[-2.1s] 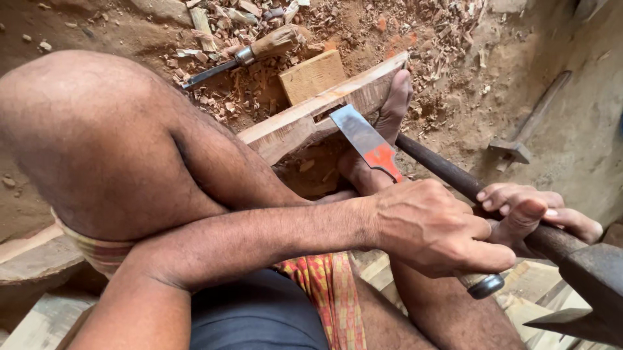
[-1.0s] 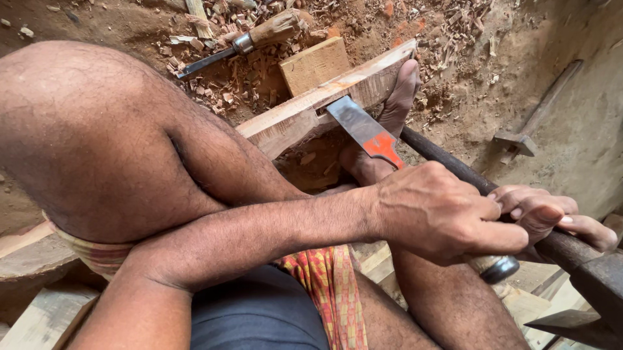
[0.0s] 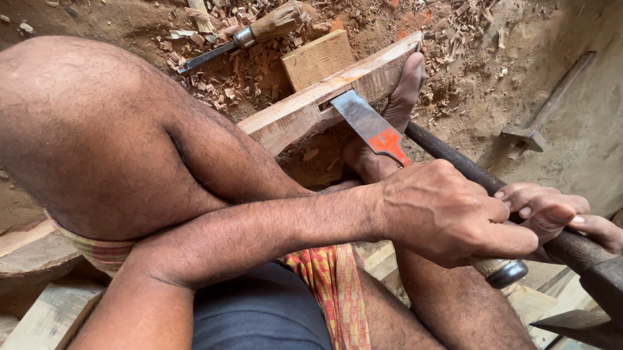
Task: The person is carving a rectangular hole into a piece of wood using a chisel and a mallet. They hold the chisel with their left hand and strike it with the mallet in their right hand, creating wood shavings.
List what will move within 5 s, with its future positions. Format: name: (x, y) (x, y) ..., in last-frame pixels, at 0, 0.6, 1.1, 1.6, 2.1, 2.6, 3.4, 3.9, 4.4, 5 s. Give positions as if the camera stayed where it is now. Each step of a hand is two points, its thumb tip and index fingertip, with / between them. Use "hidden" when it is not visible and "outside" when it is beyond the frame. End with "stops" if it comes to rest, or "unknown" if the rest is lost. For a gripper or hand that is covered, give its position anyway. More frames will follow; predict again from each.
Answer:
wide chisel with orange-marked blade: (400, 157) (400, 151) (402, 133) (401, 123) (410, 119) (416, 96) hidden hidden (439, 105) (408, 105)
adze-like mallet with long dark handle: (555, 239) (561, 243) (586, 305) (560, 286) (587, 264) (541, 230) (483, 186) (468, 174) (547, 166) (491, 175)
left hand: (497, 239)/(515, 243) (507, 228)/(534, 230) (516, 203)/(542, 197) (525, 179)/(536, 171) (517, 148)/(522, 150) (543, 155)/(541, 146) (471, 131)/(473, 119) unknown
right hand: (545, 234)/(546, 230) (554, 232)/(543, 219) (550, 240)/(556, 231) (561, 230)/(572, 224) (553, 213)/(567, 210) (550, 204)/(566, 212) (534, 182)/(518, 188) (395, 90)/(384, 74) (370, 84)/(354, 83) (463, 150)/(482, 153)

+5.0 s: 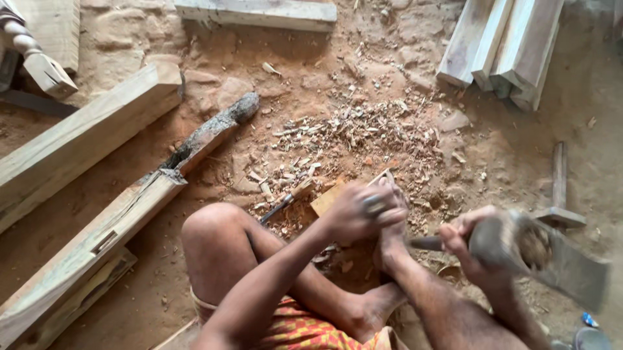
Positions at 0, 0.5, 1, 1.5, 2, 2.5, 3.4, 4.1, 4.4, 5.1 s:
wide chisel with orange-marked blade: (372, 205) (360, 167) (368, 181) (367, 189) (344, 201) (366, 191) (418, 184) (397, 206) (335, 207) (362, 222)
adze-like mallet with long dark handle: (482, 243) (498, 239) (593, 283) (590, 277) (569, 271) (548, 259) outside (508, 244) (535, 259) (580, 281)
left hand: (404, 203)/(382, 202) (377, 189)/(377, 157) (390, 201)/(382, 180) (393, 203)/(382, 181) (376, 212)/(357, 207) (389, 207)/(380, 192) (433, 199)/(425, 183) (418, 202)/(415, 204) (392, 178)/(384, 181) (438, 245)/(435, 234)
right hand: (448, 231)/(461, 228) (417, 200)/(418, 188) (389, 246)/(377, 230) (378, 254)/(373, 236) (373, 243)/(371, 228) (374, 236)/(376, 225) (380, 239)/(382, 230) (490, 215)/(507, 207) (541, 244)/(543, 250) (581, 258)/(572, 277)

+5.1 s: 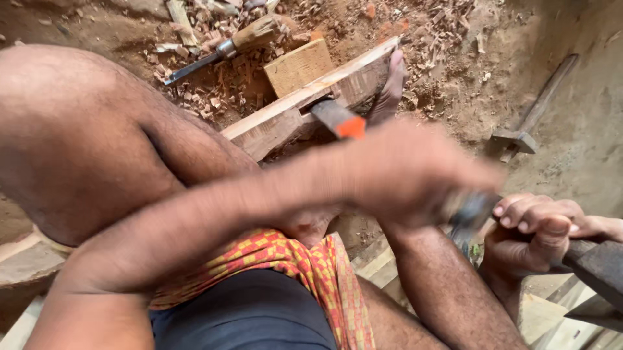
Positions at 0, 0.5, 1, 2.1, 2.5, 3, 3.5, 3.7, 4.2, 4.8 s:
wide chisel with orange-marked blade: (358, 132) (474, 101) (472, 116) (491, 123) (490, 100) (504, 134) (525, 112) (511, 119) (532, 110) (342, 133)
adze-like mallet with long dark handle: (545, 238) (570, 244) (583, 241) (570, 207) (539, 189) (583, 274) (587, 247) (603, 179) (621, 242) (572, 229)
left hand: (461, 201)/(468, 191) (492, 150)/(521, 79) (504, 160)/(529, 97) (517, 170)/(529, 120) (517, 155)/(546, 84) (539, 175)/(543, 109) (523, 137)/(547, 77) (510, 141)/(518, 118) (498, 130)/(521, 110) (464, 200)/(467, 191)
right hand: (569, 225)/(535, 228) (592, 236)/(548, 241) (582, 224)/(543, 230) (333, 123)/(349, 135) (333, 119)/(348, 131) (334, 112)/(345, 126) (336, 111)/(344, 124) (339, 111)/(345, 124) (346, 109)/(349, 121) (618, 231)/(589, 251)

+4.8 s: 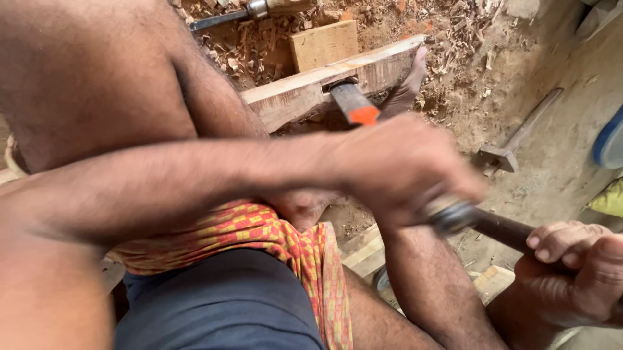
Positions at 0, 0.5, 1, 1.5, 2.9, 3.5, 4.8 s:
wide chisel with orange-marked blade: (370, 121) (526, 73) (513, 87) (523, 120) (545, 18) (447, 165) outside
adze-like mallet with long dark handle: (545, 245) (519, 259) (511, 249) (529, 262) (471, 163) (481, 186) (497, 206)
left hand: (479, 200)/(484, 192) (536, 136)/(559, 96) (544, 144)/(559, 107) (543, 173)/(544, 125) (443, 55)/(436, 81) (406, 172)/(390, 167) outside
right hand: (585, 251)/(557, 266) (578, 266)/(547, 288) (335, 110)/(349, 130) (337, 119)/(348, 130) (444, 147)/(460, 147) (491, 164)/(498, 178) (519, 188)/(525, 201)

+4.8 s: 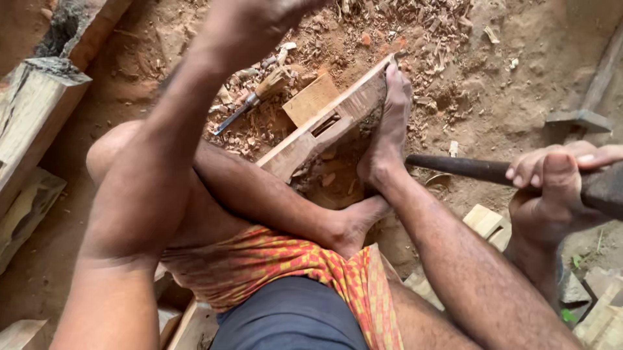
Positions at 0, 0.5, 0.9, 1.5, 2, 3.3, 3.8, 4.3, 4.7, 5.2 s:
wide chisel with orange-marked blade: (173, 78) (226, 80) stops
narrow chisel with wooden handle: (251, 100) (278, 93) (298, 87) (359, 63) (350, 74) (398, 123) (381, 97) (370, 80) (375, 108) (384, 118)
adze-like mallet with long dark handle: (545, 180) (557, 176) (549, 165) (546, 184) (538, 188) (448, 156) (506, 181) (512, 179) (532, 185) (464, 136)
left hand: (313, 20)/(314, 6) (280, 71)/(276, 56) (279, 79)/(289, 63) (369, 74)/(350, 51) (391, 70)/(380, 82) (423, 134)/(436, 97) (394, 68)/(381, 74) (415, 108)/(398, 86) (428, 127)/(414, 112) unknown
right hand: (560, 153)/(583, 164) (573, 149)/(593, 159) (547, 134)/(576, 140) (443, 89)/(455, 61) (399, 94)/(409, 82) (424, 146)/(451, 128) (478, 160)/(503, 160) (429, 125)/(443, 116) (370, 123)/(375, 116) (374, 124)/(375, 117)

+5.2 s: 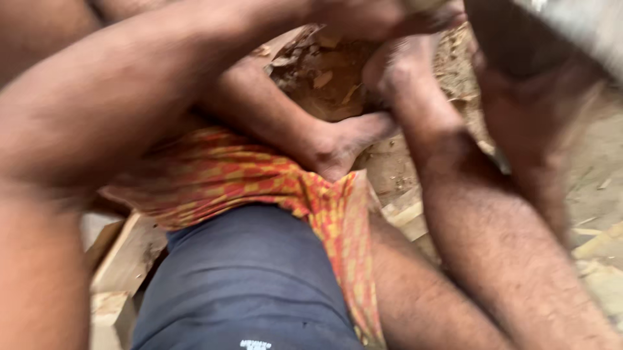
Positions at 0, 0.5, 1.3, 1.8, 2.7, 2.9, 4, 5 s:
narrow chisel with wooden handle: outside outside outside outside hidden hidden (166, 85) outside
adze-like mallet with long dark handle: (526, 39) (593, 107) (606, 104) (579, 105) (582, 144) (602, 125) (535, 88) (599, 137)

